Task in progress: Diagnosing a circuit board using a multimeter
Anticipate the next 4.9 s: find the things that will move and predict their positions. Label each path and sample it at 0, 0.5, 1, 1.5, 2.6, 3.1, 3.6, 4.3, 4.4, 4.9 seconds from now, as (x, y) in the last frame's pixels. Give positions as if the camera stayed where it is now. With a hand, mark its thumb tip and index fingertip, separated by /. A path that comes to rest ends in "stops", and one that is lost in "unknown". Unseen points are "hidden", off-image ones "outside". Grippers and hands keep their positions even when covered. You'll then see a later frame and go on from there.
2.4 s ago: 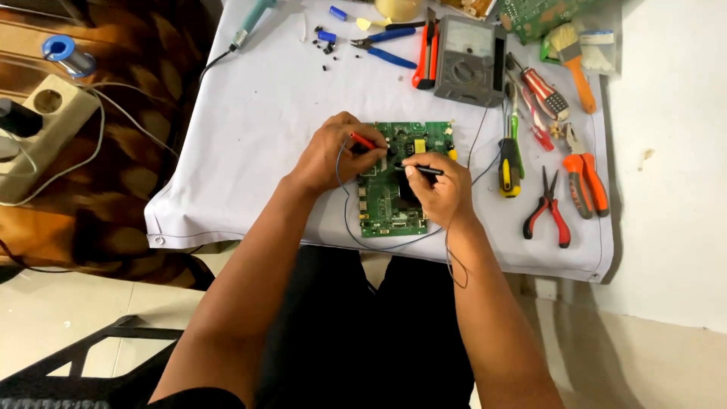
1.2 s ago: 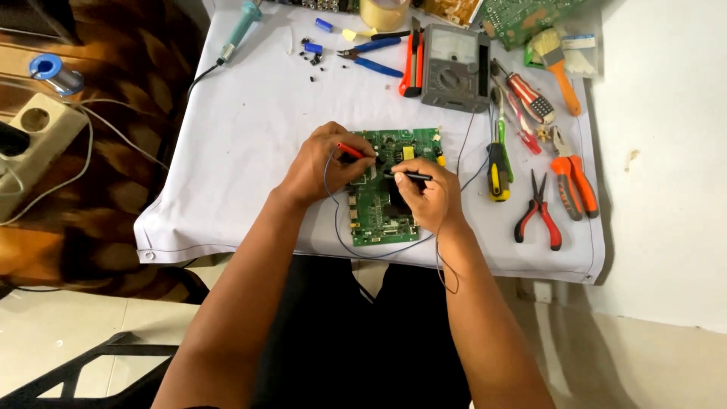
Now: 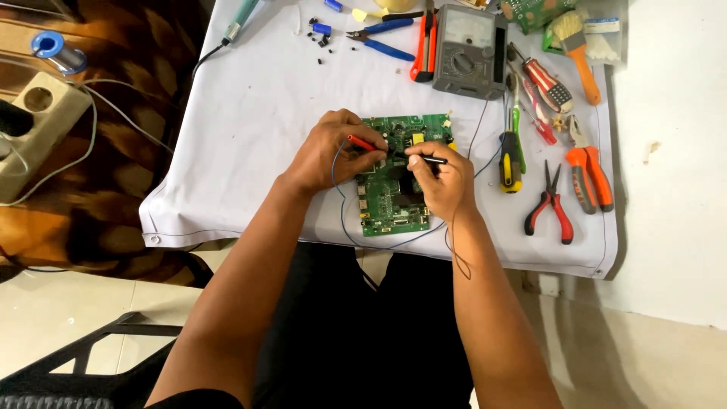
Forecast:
green circuit board with yellow transformer: (402, 175) (402, 175) (402, 175) (402, 175) (402, 175) (402, 175) (402, 175) (403, 175) (403, 174) (391, 156)
red multimeter probe: (363, 143) (363, 142) (363, 142) (359, 139) (360, 140) (359, 140) (360, 139) (353, 132) (351, 130) (346, 125)
black multimeter probe: (426, 158) (426, 159) (427, 159) (431, 159) (429, 159) (429, 159) (430, 159) (464, 148) (460, 146) (449, 149)
left hand: (386, 156)/(385, 145) (385, 155)/(386, 143) (385, 157)/(386, 143) (382, 154)/(384, 142) (381, 154)/(384, 141) (381, 153)/(384, 140) (382, 153)/(385, 141) (375, 146)/(374, 132) (376, 142)/(373, 129) (376, 134)/(374, 121)
right hand: (413, 155)/(407, 151) (414, 154)/(407, 151) (414, 152)/(407, 150) (419, 156)/(412, 153) (416, 156)/(410, 155) (416, 156)/(410, 156) (419, 156)/(411, 155) (454, 141)/(448, 139) (448, 141)/(444, 140) (440, 144)/(434, 140)

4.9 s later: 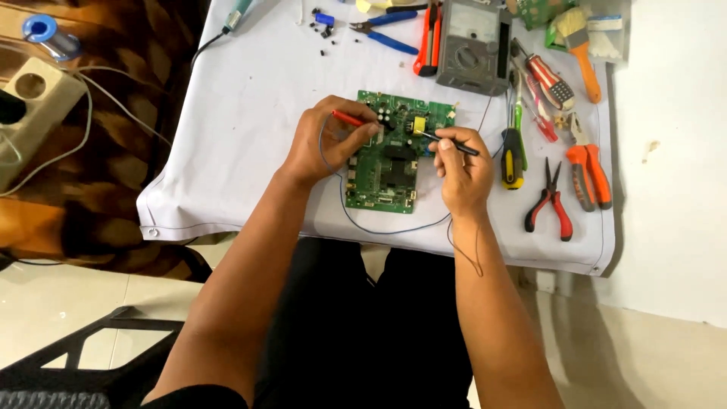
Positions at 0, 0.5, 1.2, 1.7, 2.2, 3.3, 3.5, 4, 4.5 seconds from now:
green circuit board with yellow transformer: (395, 151) (395, 150) (405, 144) (409, 142) (410, 147) (416, 140) (415, 142) stops
red multimeter probe: (350, 118) (355, 126) (351, 123) (353, 124) (352, 128) (364, 130) (367, 135) (376, 153) (374, 154)
black multimeter probe: (453, 144) (449, 146) (439, 149) (418, 169) (415, 175) (431, 150) (435, 149) (434, 148) (420, 160)
left hand: (380, 128)/(378, 115) (382, 142)/(379, 130) (376, 139)/(376, 126) (377, 142)/(375, 127) (377, 145)/(377, 130) (380, 141)/(386, 127) (381, 139)/(389, 123) (385, 176)/(392, 151) (389, 165)/(391, 148)
right hand: (444, 140)/(438, 136) (438, 141)/(435, 137) (426, 142)/(418, 135) (394, 171)/(397, 155) (398, 172)/(395, 162) (411, 154)/(415, 150) (408, 156)/(417, 150) (408, 157)/(411, 143) (406, 166)/(401, 146)

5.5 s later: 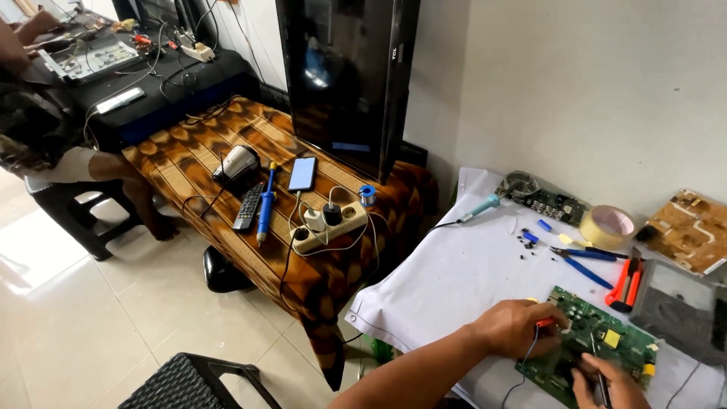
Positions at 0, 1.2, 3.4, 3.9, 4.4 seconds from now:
green circuit board with yellow transformer: (583, 352) (574, 346) (576, 346) (571, 343) (573, 337)
red multimeter probe: (548, 323) (539, 313) (531, 297) stops
black multimeter probe: (600, 378) (656, 387) (630, 385) hidden hidden
left hand: (552, 339)/(564, 323) (542, 324)/(556, 310) (534, 310)/(546, 294) stops
right hand: (574, 375)/(582, 354) (627, 366)/(636, 370) (595, 362)/(612, 365) unknown

